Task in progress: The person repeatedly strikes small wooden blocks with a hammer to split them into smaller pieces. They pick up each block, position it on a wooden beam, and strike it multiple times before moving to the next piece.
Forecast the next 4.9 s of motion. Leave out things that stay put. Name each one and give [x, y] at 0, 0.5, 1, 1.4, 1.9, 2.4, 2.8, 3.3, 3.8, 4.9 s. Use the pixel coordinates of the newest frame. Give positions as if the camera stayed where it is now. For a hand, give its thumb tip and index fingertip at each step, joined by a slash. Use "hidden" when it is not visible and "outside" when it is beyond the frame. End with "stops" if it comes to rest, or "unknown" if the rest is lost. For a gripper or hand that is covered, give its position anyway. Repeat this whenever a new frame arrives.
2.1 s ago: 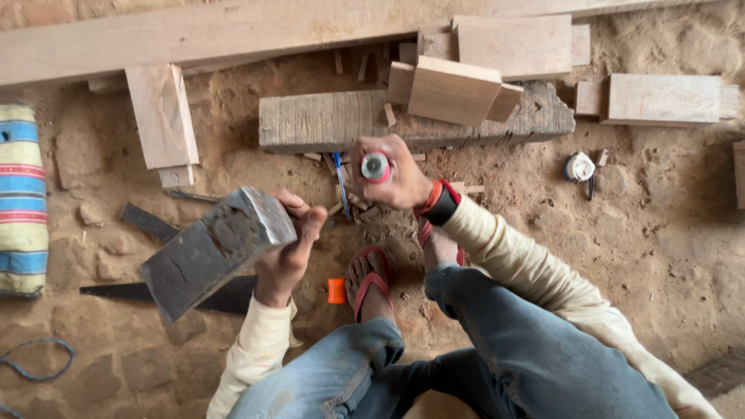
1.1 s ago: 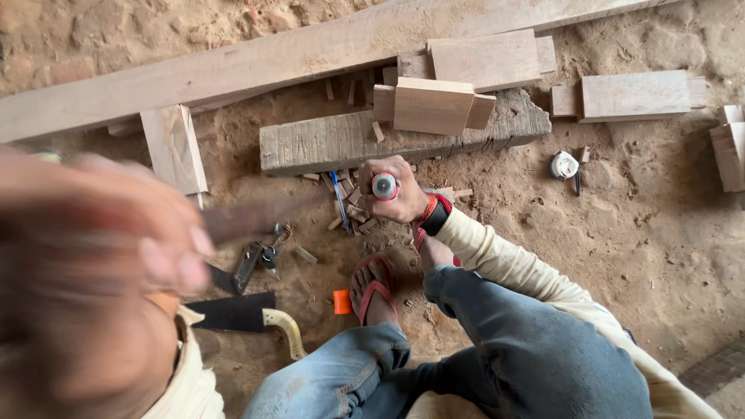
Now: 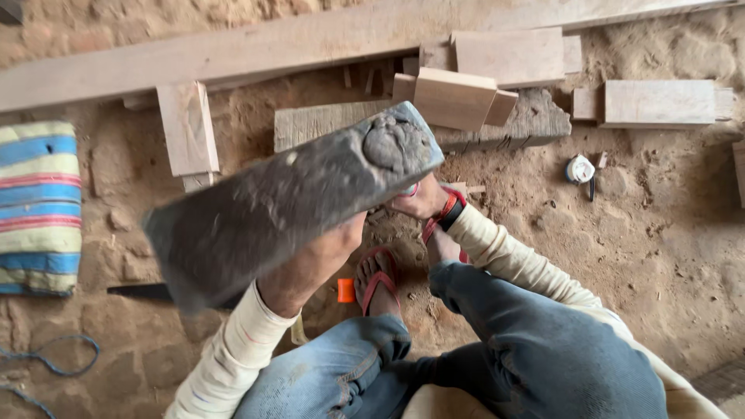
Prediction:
steel adze hammer with wooden handle: [291, 204] [293, 238] [243, 245] [221, 233] [237, 233] [239, 226] [242, 219] [240, 221] [236, 223] [242, 233]
red-handled chisel: [407, 191] [412, 172] [417, 150] [455, 146] [465, 139] [495, 214] [525, 201] [510, 196] [515, 127] [381, 138]
wooden block with tenons: [454, 190] [454, 190] [454, 190] [416, 183] [406, 146] [432, 190] [434, 185] [432, 195] [438, 191] [438, 191]
left hand: [360, 209]/[355, 184] [337, 220]/[334, 199] [324, 201]/[321, 215] [304, 188]/[293, 199] [318, 187]/[311, 201] [320, 182]/[318, 202] [319, 178]/[317, 199] [317, 179]/[316, 194] [326, 192]/[314, 202] [337, 203]/[321, 207]
right hand: [387, 204]/[384, 153] [361, 227]/[355, 177] [372, 183]/[382, 160] [407, 182]/[407, 168] [410, 142]/[413, 88] [455, 180]/[465, 181] [467, 206]/[467, 179] [466, 204]/[464, 186] [503, 127]/[505, 112] [347, 151]/[363, 141]

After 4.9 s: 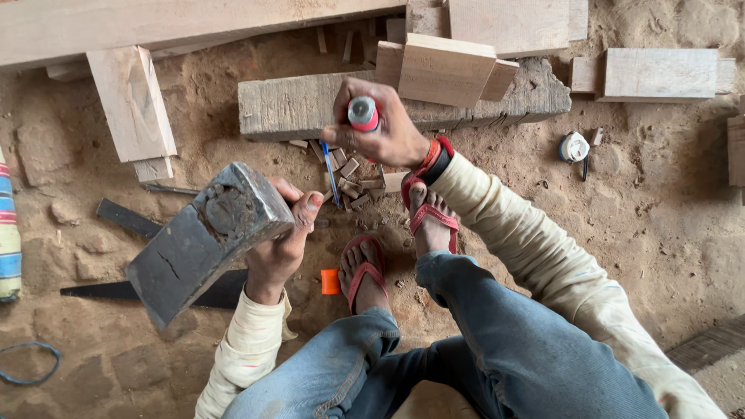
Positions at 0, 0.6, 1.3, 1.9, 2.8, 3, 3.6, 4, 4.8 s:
steel adze hammer with wooden handle: [207, 241] [201, 258] [156, 247] [140, 211] [292, 171] [202, 214] [198, 236] [204, 230] [205, 232]
red-handled chisel: [365, 121] [377, 172] [383, 171] [379, 177] [389, 164] [362, 167] [377, 125] [438, 134] [443, 152]
wooden block with tenons: [402, 180] [402, 180] [402, 180] [402, 180] [402, 180] [402, 180] [402, 180] [414, 159] [413, 151]
left hand: [318, 199]/[299, 204] [321, 224]/[301, 212] [242, 258]/[224, 222] [275, 235]/[262, 225] [338, 197]/[329, 173] [312, 187]/[310, 180] [293, 188]/[282, 205] [294, 179]/[288, 203] [299, 182]/[291, 206]
right hand: [327, 137]/[345, 124] [358, 189]/[363, 174] [362, 189]/[369, 174] [361, 197]/[365, 178] [361, 184]/[357, 152] [343, 191]/[345, 174] [353, 140]/[364, 124] [379, 162]/[381, 145] [388, 178]/[370, 133]

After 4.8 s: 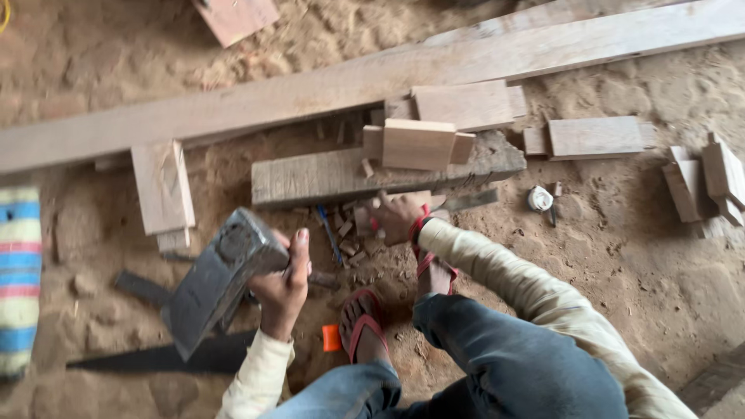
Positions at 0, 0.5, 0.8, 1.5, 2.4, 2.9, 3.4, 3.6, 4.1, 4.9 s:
steel adze hammer with wooden handle: [221, 279] [222, 275] [223, 276] [222, 274] [222, 290] [219, 292] [220, 290] [219, 289] [229, 292] [242, 287]
red-handled chisel: [428, 212] [428, 203] [430, 201] [422, 199] [373, 183] [359, 185] [357, 186] [358, 187] [363, 190] [368, 189]
wooden block with tenons: [402, 212] [404, 226] [407, 221] [399, 236] [389, 235] stops
left hand: [302, 233]/[295, 255] [302, 230]/[296, 249] [302, 230]/[295, 250] [301, 231]/[298, 249] [302, 239]/[293, 258] [302, 239]/[288, 250] [303, 238]/[289, 251] [302, 238]/[291, 253] [310, 241]/[304, 260] [321, 256]/[314, 253]
right hand: [382, 238]/[363, 200] [387, 247]/[391, 238] [375, 223]/[385, 216] [389, 245]/[396, 227] [349, 170]/[357, 164] [327, 192]/[344, 185] [326, 198]/[346, 191] [328, 200]/[347, 192] [336, 209]/[355, 200] [341, 207]/[359, 198]

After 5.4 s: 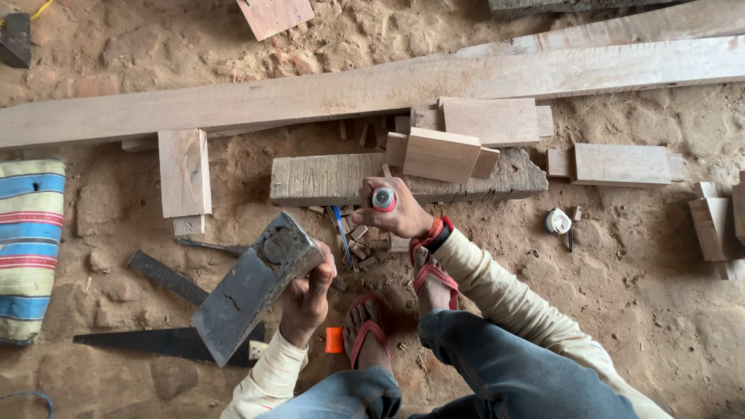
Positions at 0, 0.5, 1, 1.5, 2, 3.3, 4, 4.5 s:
steel adze hammer with wooden handle: [254, 285] [260, 281] [246, 272] [248, 283] [342, 248] [292, 246] [249, 277] [252, 283]
red-handled chisel: [384, 203] [387, 200] [383, 207] [388, 205] hidden hidden [378, 220] [400, 185]
left hand: [328, 267]/[325, 255] [336, 265]/[332, 258] [312, 271]/[298, 216] [317, 276]/[303, 228] [391, 264]/[375, 227] [377, 260]/[372, 220] [331, 264]/[307, 214] [327, 266]/[295, 217]
right hand: [355, 221]/[377, 210] [360, 219]/[381, 209] [356, 226]/[376, 214] [365, 223]/[378, 215] [390, 246]/[384, 202] [383, 248]/[380, 189] [353, 220]/[367, 220] [380, 165]/[390, 175]

